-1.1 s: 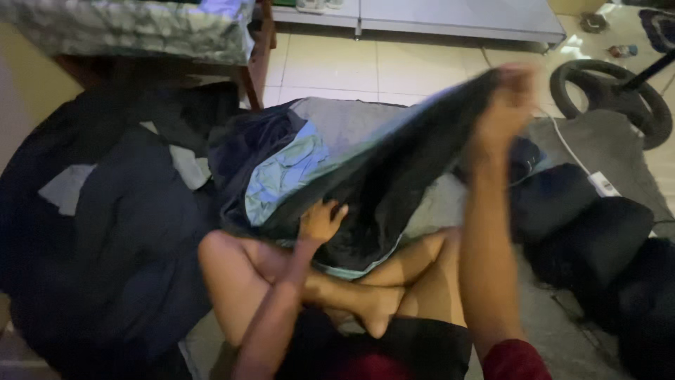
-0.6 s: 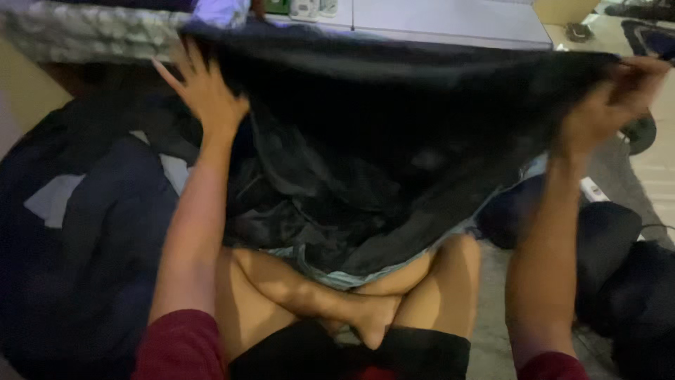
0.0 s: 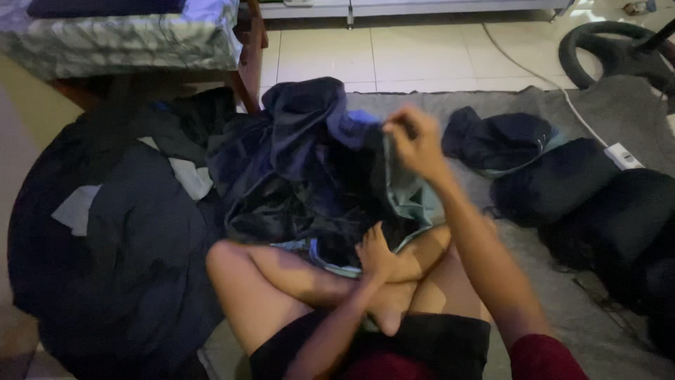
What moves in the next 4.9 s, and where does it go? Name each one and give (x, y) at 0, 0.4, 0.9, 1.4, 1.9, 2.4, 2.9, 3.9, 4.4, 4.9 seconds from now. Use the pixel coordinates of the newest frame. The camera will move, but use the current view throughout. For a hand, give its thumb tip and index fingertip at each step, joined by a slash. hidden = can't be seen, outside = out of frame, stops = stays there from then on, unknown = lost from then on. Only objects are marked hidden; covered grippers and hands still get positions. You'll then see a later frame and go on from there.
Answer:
black and light blue jacket: (322, 179) (356, 164) (316, 143) (308, 155) (299, 154) (285, 153) (287, 154) (294, 153) (299, 153) (306, 158)
left hand: (419, 249)/(383, 223) (274, 190)/(282, 192) (258, 93)/(249, 33) (365, 198)/(369, 192) (367, 199)/(367, 201) (371, 194)/(368, 197) (374, 198)/(372, 201) (372, 194)/(369, 199) (343, 186)/(335, 178) (315, 160)/(318, 139)
right hand: (385, 128)/(389, 129) (538, 60)/(535, 76) (447, 113)/(446, 118) (363, 202)/(368, 200) (365, 201)/(369, 203) (380, 198)/(381, 200) (375, 202)/(380, 203) (377, 203)/(379, 192) (375, 208)/(381, 199) (384, 218)/(384, 209)

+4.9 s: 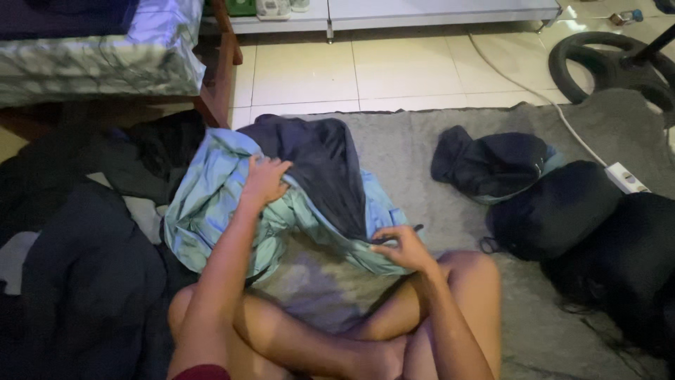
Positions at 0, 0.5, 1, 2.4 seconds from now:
black and light blue jacket: (285, 190) (289, 197) (294, 194) (301, 190)
left hand: (295, 191)/(298, 168) (261, 227)/(252, 213) (347, 160)/(362, 141) (236, 190)/(223, 187)
right hand: (374, 255)/(372, 245) (393, 227)/(399, 218) (379, 247)/(379, 235) (416, 226)/(407, 211)

